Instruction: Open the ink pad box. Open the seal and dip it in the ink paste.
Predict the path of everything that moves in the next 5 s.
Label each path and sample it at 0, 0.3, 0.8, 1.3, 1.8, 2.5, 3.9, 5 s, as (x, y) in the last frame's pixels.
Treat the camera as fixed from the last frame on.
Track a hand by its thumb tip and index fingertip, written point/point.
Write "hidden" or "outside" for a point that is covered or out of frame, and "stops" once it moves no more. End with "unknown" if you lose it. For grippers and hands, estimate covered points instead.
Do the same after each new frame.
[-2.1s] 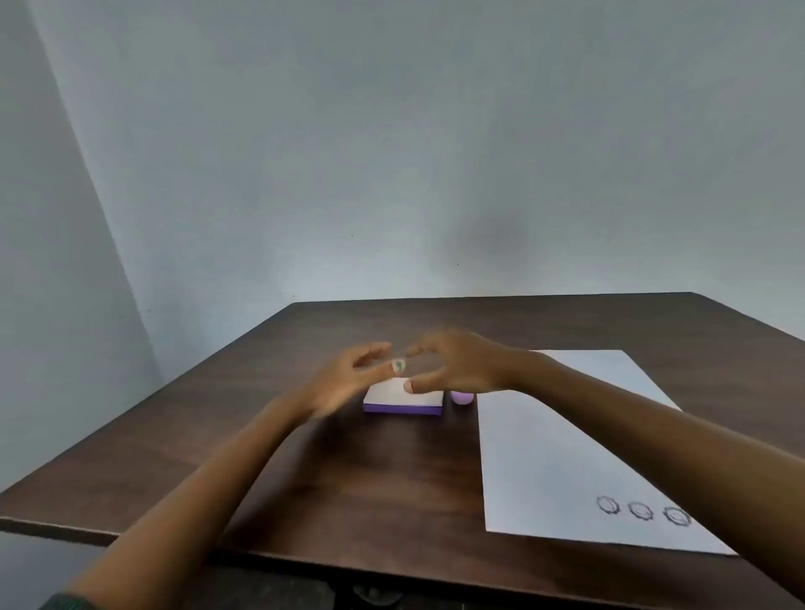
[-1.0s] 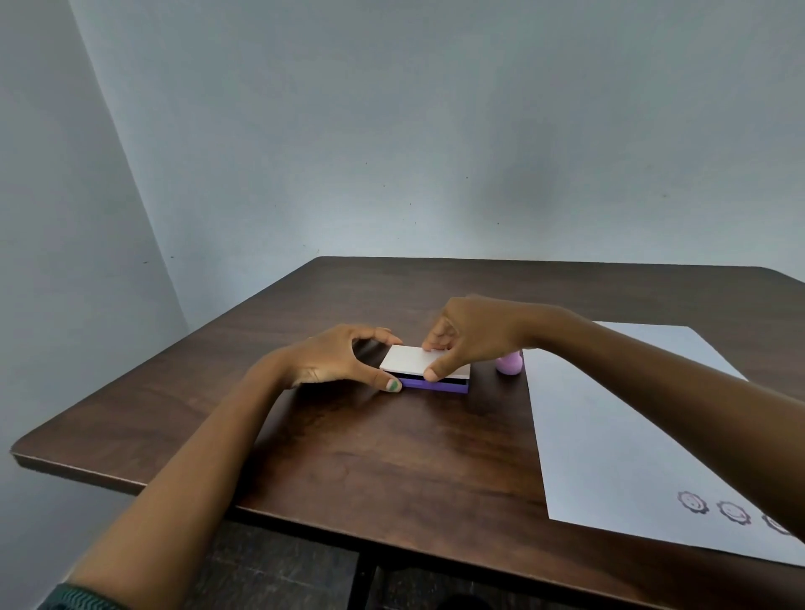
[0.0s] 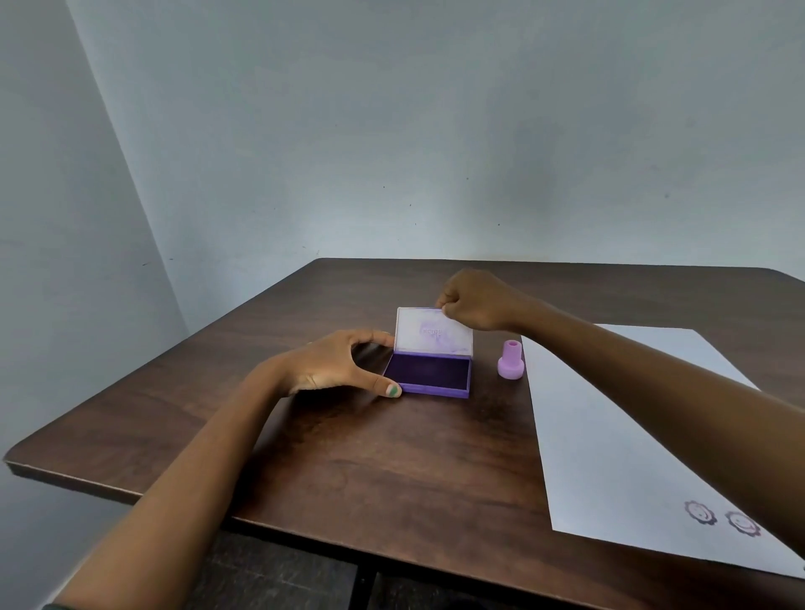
purple ink pad box with white lid: (429, 365) (430, 366) (431, 370) (430, 371) (432, 373) (454, 370) stops
small pink seal stamp: (511, 358) (511, 358) (511, 358) (511, 358) (512, 358) (562, 294) (574, 284) (586, 285)
round pink seal cap with yellow smiley: (511, 374) (511, 374) (511, 374) (511, 374) (511, 373) (546, 294) (553, 284) (502, 360)
left hand: (403, 388)/(414, 346) (400, 388)/(411, 348) (401, 387)/(412, 334) (400, 389)/(410, 349) (405, 391)/(411, 340) (544, 319)/(541, 284) (563, 287)/(555, 264) (523, 331)/(508, 329)
right hand: (459, 307)/(465, 323) (455, 314)/(466, 322) (452, 324)/(472, 325) (481, 312)/(498, 324) (498, 361)/(499, 351) (570, 299)/(550, 290) (579, 286)/(562, 272) (593, 282)/(582, 270)

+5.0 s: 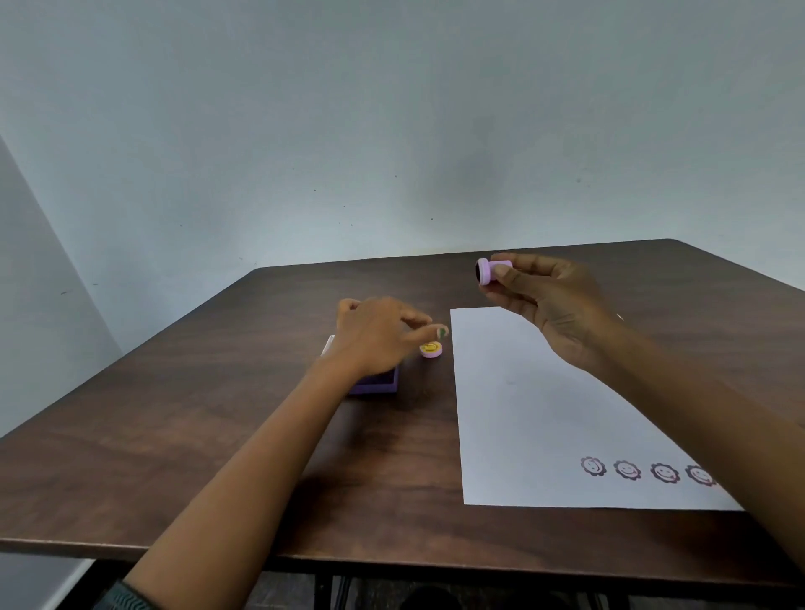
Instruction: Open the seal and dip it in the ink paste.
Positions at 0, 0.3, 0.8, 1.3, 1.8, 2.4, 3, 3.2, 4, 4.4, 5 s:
purple ink pad box with white lid: (376, 381) (376, 381) (338, 370) (342, 376) (345, 379) (341, 387) (345, 384) (345, 386) (345, 386) (350, 377) (356, 375)
small pink seal stamp: (493, 270) (468, 295) (374, 337) (330, 349) (330, 355) stops
left hand: (443, 320)/(433, 320) (361, 307)/(368, 293) (321, 400)/(326, 350) (321, 396)/(328, 358) (322, 397)/(324, 364) (319, 399)/(324, 372) stops
right hand: (497, 268)/(489, 257) (470, 292)/(466, 279) (367, 339)/(362, 322) (323, 350)/(316, 334) (322, 358)/(315, 345) (326, 351)/(328, 349) (327, 356)/(320, 343) (329, 356)/(328, 346) (322, 353)/(325, 344) (324, 360)/(318, 344) (322, 358)/(315, 344)

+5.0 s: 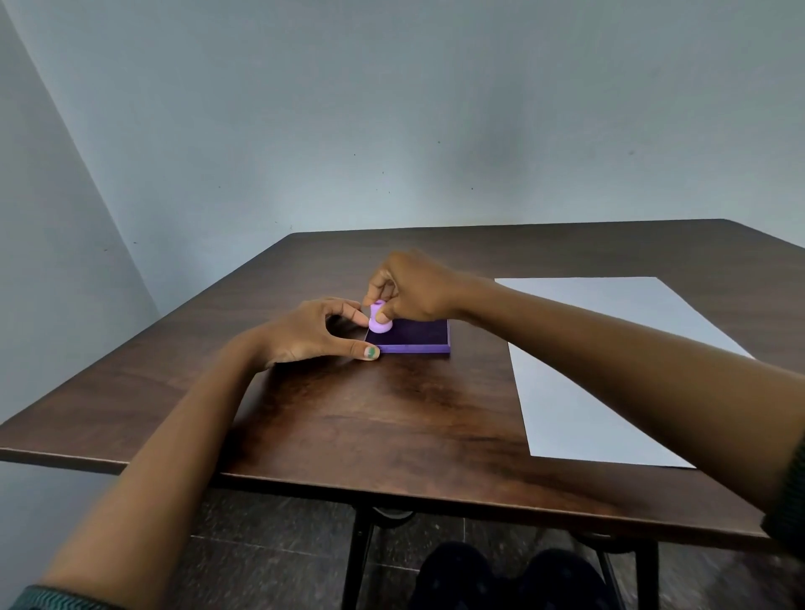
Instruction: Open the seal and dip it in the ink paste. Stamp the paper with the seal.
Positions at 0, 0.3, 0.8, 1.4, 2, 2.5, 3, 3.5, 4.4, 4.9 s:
purple ink pad box with white lid: (410, 335) (407, 331) (441, 338) stops
small pink seal stamp: (380, 317) (389, 293) (434, 249) (689, 286) (658, 367) (640, 416) (635, 419) (634, 420) (649, 384) (693, 337)
left hand: (373, 357)/(375, 333) (374, 354)/(374, 326) (388, 316)/(356, 273) (615, 368)/(592, 303) (599, 426)/(579, 340) (595, 439)/(572, 348) (591, 438)/(573, 347) stops
right hand: (377, 316)/(368, 303) (392, 290)/(389, 285) (441, 249)/(438, 247) (717, 289)/(693, 285) (674, 367)/(646, 348) (618, 420)/(624, 398) (612, 420)/(620, 402) (607, 426)/(619, 408) (631, 374)/(646, 372) (718, 322)/(693, 326)

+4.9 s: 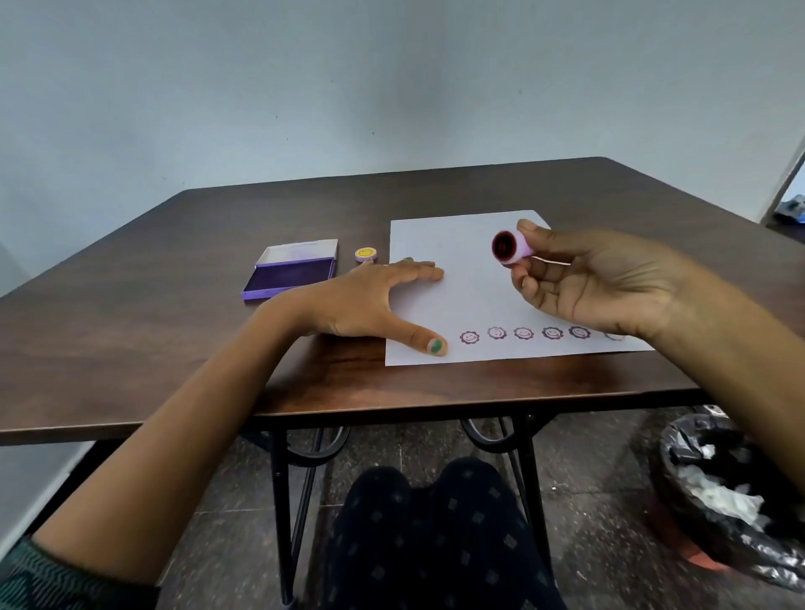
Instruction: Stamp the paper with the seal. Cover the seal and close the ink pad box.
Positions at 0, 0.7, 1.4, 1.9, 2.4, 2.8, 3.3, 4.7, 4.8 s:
small pink seal stamp: (512, 247) (431, 165) (430, 173) (431, 174) (430, 166) (418, 160) (415, 164) (385, 172) (376, 188)
round pink seal cap with yellow smiley: (366, 254) (366, 254) hidden hidden (384, 178) (399, 171) (403, 170) (381, 185) (375, 200)
left hand: (440, 345)/(446, 272) (379, 192)/(384, 189) (384, 247)/(381, 246) (375, 246)/(376, 246) (385, 166)/(390, 167) (392, 169)/(399, 158) (393, 169)/(401, 159) (373, 179)/(376, 168) (362, 181)/(365, 173)
right hand: (525, 230)/(515, 238) (434, 150)/(437, 153) (431, 160)/(434, 164) (432, 159)/(435, 164) (433, 156)/(436, 157) (428, 158)/(428, 152) (419, 164)/(422, 153) (387, 175)/(389, 151) (377, 189)/(380, 167)

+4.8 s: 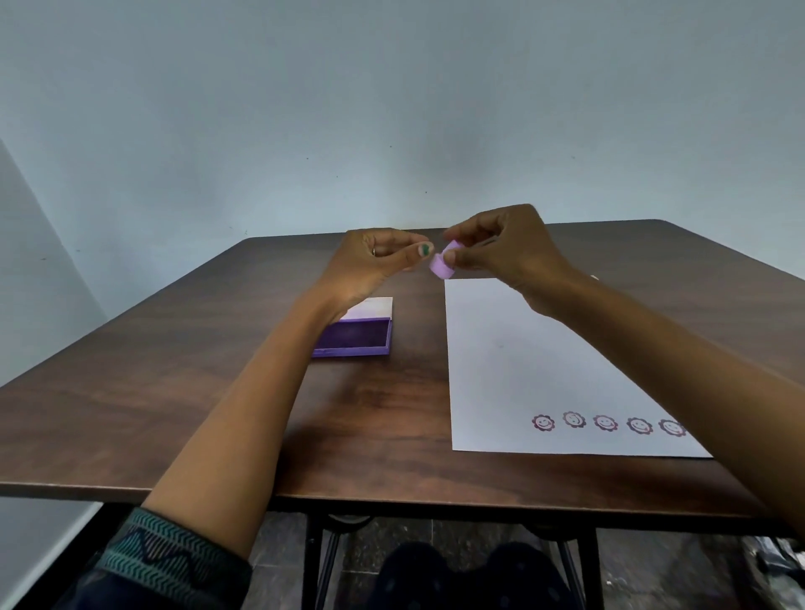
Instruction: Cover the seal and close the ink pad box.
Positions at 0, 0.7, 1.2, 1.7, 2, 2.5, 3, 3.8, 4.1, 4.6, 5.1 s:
small pink seal stamp: (447, 259) (422, 300) stops
round pink seal cap with yellow smiley: (440, 268) (422, 312) stops
left hand: (428, 248)/(430, 240) (401, 267)/(404, 260) (360, 254)/(362, 263) (329, 292)/(331, 295) (333, 300)/(331, 303) (317, 281)/(317, 282) (312, 312)/(321, 305) (337, 367)/(350, 313) (332, 362)/(350, 318) (326, 361)/(346, 321) (328, 348)/(343, 312)
right hand: (444, 257)/(446, 235) (418, 306)/(408, 281) (394, 273)/(396, 266) (381, 294)/(392, 291) (384, 298)/(388, 288) (384, 269)/(376, 273) (381, 303)/(372, 305) (355, 356)/(356, 303) (354, 360)/(347, 304) (354, 368)/(360, 324) (355, 362)/(357, 321)

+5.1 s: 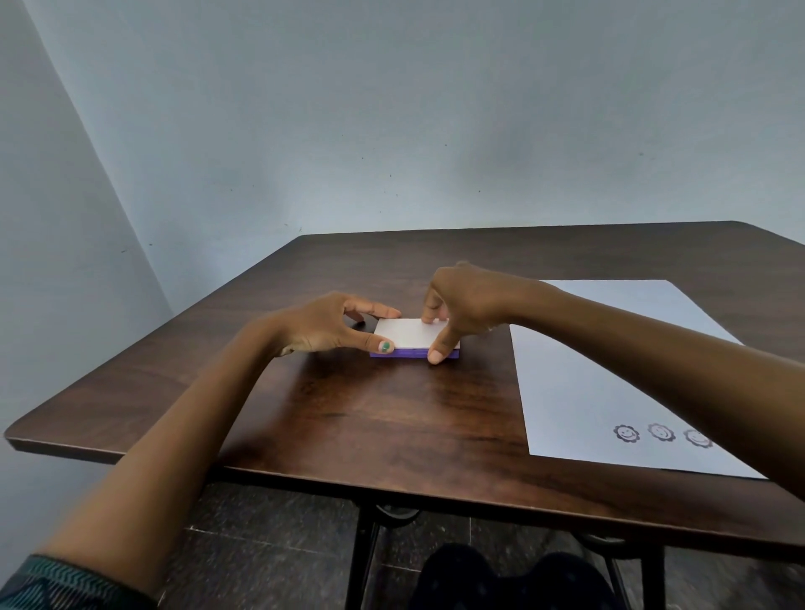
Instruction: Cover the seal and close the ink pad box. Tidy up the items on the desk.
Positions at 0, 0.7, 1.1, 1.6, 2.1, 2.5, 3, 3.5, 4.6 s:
purple ink pad box with white lid: (414, 337) (418, 323) (432, 326) stops
left hand: (392, 344)/(405, 310) (402, 322)/(404, 283) (441, 309)/(435, 276) (466, 339)/(452, 290) (461, 336)/(430, 288) (444, 325)/(415, 283) (426, 334)/(420, 306) (431, 320)/(422, 293) (545, 362)/(526, 326)
right hand: (420, 360)/(419, 319) (428, 341)/(427, 295) (477, 295)/(477, 276) (528, 318)/(525, 279) (512, 287)/(506, 273) (515, 299)/(516, 280) (479, 277)/(486, 287) (479, 284)/(487, 296) (607, 352)/(601, 289)

